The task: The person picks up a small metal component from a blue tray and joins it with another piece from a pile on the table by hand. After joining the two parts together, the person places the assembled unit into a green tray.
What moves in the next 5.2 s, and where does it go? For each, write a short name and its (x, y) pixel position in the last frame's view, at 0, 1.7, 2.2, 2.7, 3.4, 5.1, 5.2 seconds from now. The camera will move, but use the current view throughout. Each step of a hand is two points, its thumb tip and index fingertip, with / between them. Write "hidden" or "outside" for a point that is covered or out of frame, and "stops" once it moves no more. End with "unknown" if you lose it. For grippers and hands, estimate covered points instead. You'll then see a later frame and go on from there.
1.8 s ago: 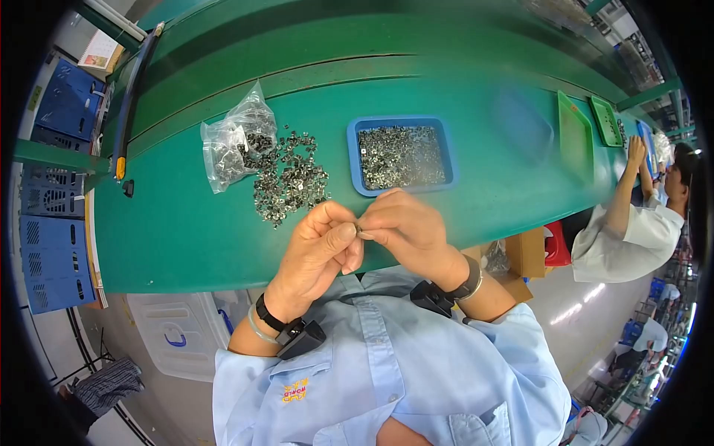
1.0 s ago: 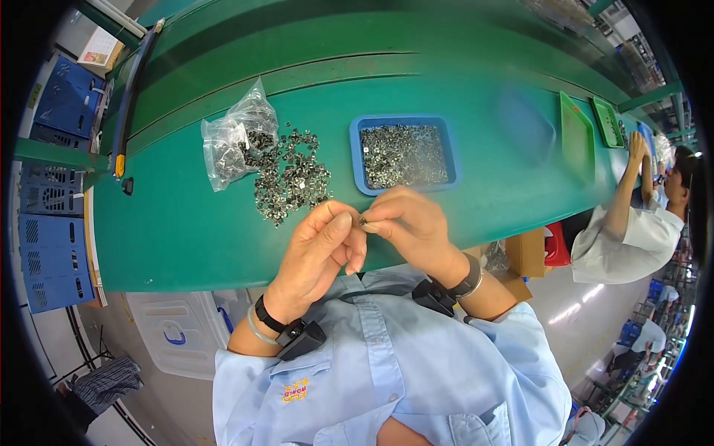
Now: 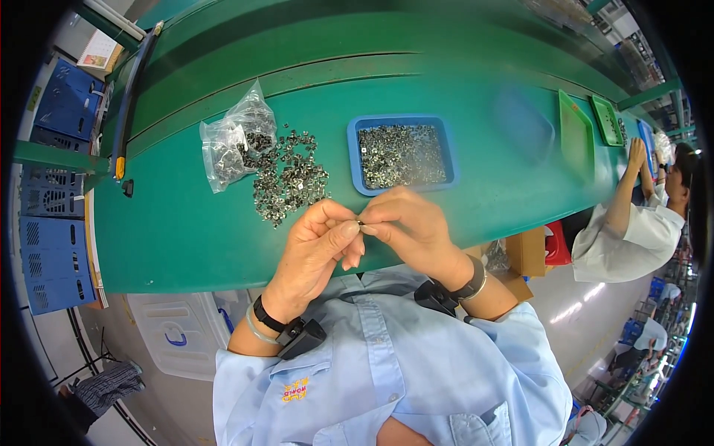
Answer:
small metal component: (360, 223) (367, 218) (413, 172) hidden hidden hidden hidden
small metal component: hidden hidden hidden hidden (344, 201) (360, 217) (361, 218)
left hand: (349, 220)/(352, 222) (353, 209)/(361, 223) (330, 217)/(344, 207) (294, 213)/(307, 199) (332, 201)/(349, 205) (349, 215)/(359, 218) (350, 217)/(358, 219)
right hand: (367, 230)/(368, 222) (371, 222)/(372, 214) (408, 160)/(406, 153) (338, 176)/(334, 167) (352, 211)/(338, 171) (368, 225)/(371, 212) (369, 225)/(370, 214)

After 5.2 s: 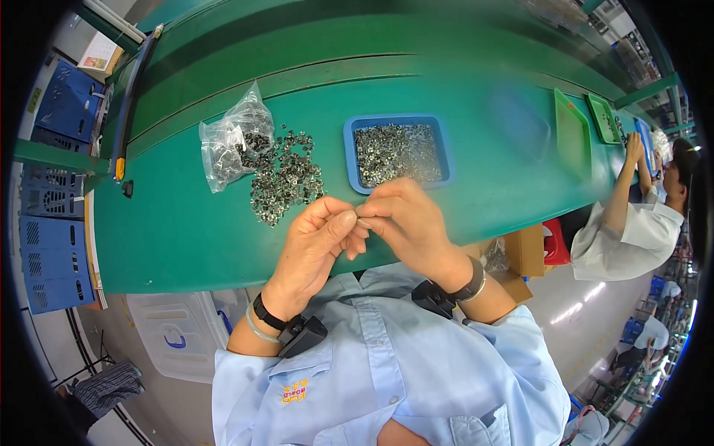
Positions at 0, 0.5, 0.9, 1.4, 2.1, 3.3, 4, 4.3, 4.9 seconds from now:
small metal component: hidden hidden hidden hidden hidden hidden (348, 195) (353, 202) (358, 211)
left hand: (346, 213)/(355, 217) (346, 213)/(351, 218) (334, 214)/(346, 221) (338, 219)/(344, 223) (340, 210)/(351, 224) (306, 215)/(316, 210) (335, 197)/(345, 195) (341, 203)/(352, 198) (347, 208)/(354, 212)
right hand: (365, 223)/(366, 211) (366, 219)/(365, 210) (359, 227)/(362, 216) (357, 230)/(359, 221) (362, 225)/(365, 217) (327, 150)/(325, 143) (356, 204)/(353, 189) (363, 207)/(362, 194) (365, 218)/(367, 206)

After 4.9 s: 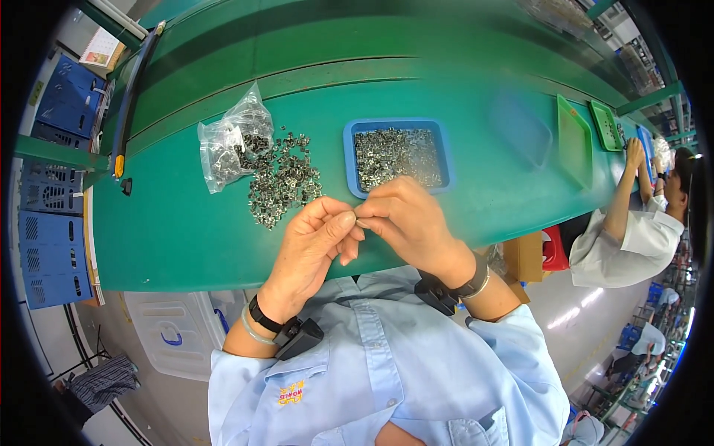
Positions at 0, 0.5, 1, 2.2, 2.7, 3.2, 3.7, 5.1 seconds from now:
small metal component: hidden hidden hidden hidden hidden hidden (326, 205) (352, 223)
left hand: (344, 214)/(352, 217) (349, 216)/(353, 222) (343, 217)/(353, 221) (345, 214)/(355, 223) (351, 220)/(359, 228) (315, 239)/(326, 241) (306, 236)/(318, 237) (342, 221)/(349, 227)
right hand: (363, 224)/(364, 212) (367, 224)/(368, 215) (366, 228)/(367, 218) (366, 227)/(369, 219) (367, 235)/(371, 227) (381, 179)/(382, 171) (343, 209)/(337, 200) (360, 230)/(363, 220)

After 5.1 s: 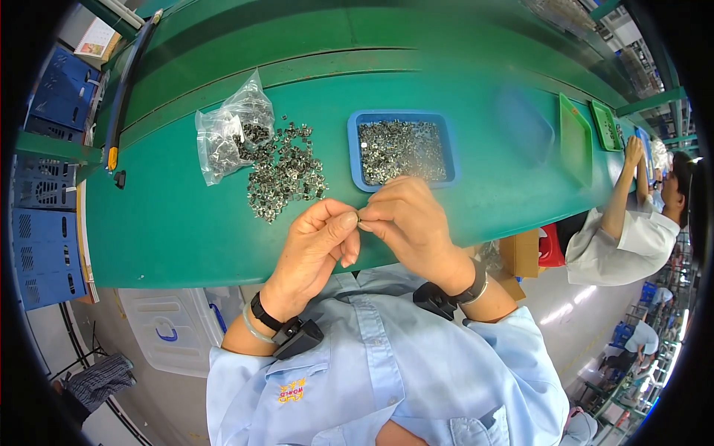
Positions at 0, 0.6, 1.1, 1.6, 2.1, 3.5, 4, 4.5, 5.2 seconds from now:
small metal component: hidden hidden hidden hidden hidden (338, 213) (345, 218) (347, 221) (344, 231)
left hand: (347, 214)/(354, 221) (345, 205)/(352, 216) (341, 215)/(350, 223) (342, 215)/(349, 220) (347, 214)/(359, 216) (330, 218)/(338, 214) (335, 219)/(342, 216) (336, 221)/(344, 221) (334, 225)/(339, 230)
right hand: (365, 224)/(369, 214) (365, 217)/(369, 209) (362, 229)/(364, 221) (359, 228)/(361, 220) (368, 222)/(372, 214) (346, 225)/(344, 210) (353, 226)/(352, 212) (354, 227)/(353, 216) (352, 236)/(353, 226)

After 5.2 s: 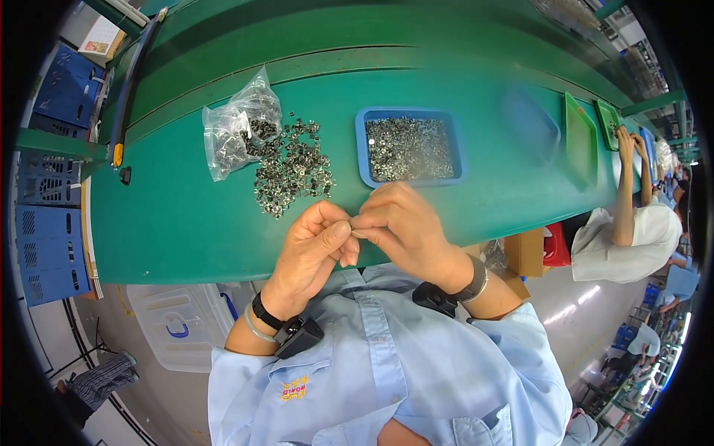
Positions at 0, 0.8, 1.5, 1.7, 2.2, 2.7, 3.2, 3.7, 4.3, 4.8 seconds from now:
small metal component: hidden hidden hidden hidden hidden hidden (335, 201) (355, 208) (358, 209) (357, 216)
left hand: (342, 221)/(347, 226) (338, 219)/(345, 225) (340, 212)/(349, 223) (341, 211)/(351, 223) (351, 219)/(358, 228) (312, 219)/(322, 221) (322, 209)/(334, 208) (344, 211)/(357, 206) (348, 211)/(359, 210) (347, 212)/(353, 217)
right hand: (360, 233)/(361, 222) (360, 232)/(363, 223) (362, 229)/(366, 221) (364, 229)/(368, 221) (371, 231)/(376, 223) (358, 183)/(357, 172) (347, 209)/(340, 194) (365, 216)/(363, 202) (369, 217)/(371, 203) (367, 224)/(369, 212)

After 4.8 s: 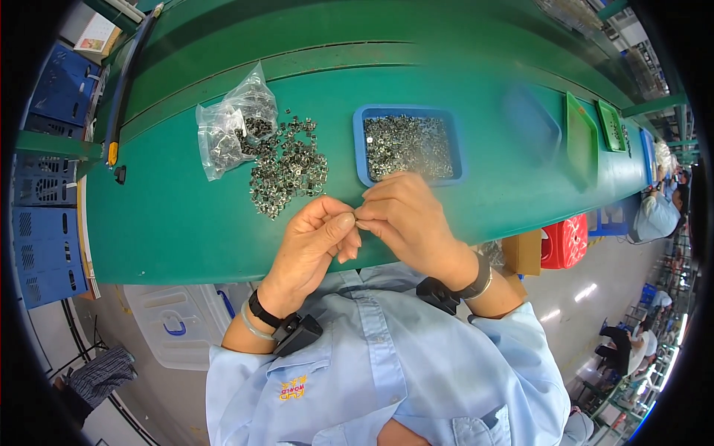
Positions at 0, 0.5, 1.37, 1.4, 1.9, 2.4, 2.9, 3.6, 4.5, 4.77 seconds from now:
small metal component: hidden hidden hidden hidden hidden hidden (324, 157) (342, 199) (356, 211) (357, 210)
left hand: (344, 214)/(350, 219) (349, 209)/(352, 216) (347, 219)/(348, 229) (348, 218)/(349, 227) (350, 213)/(357, 221) (334, 215)/(346, 217) (322, 221)/(332, 222) (329, 198)/(343, 194) (342, 209)/(353, 213) (347, 211)/(353, 208)
right hand: (365, 225)/(367, 214) (367, 218)/(367, 206) (363, 229)/(365, 224) (363, 229)/(365, 224) (367, 225)/(373, 217) (417, 173)/(420, 163) (337, 160)/(335, 152) (355, 206)/(352, 193) (366, 219)/(367, 203) (364, 215)/(364, 201)

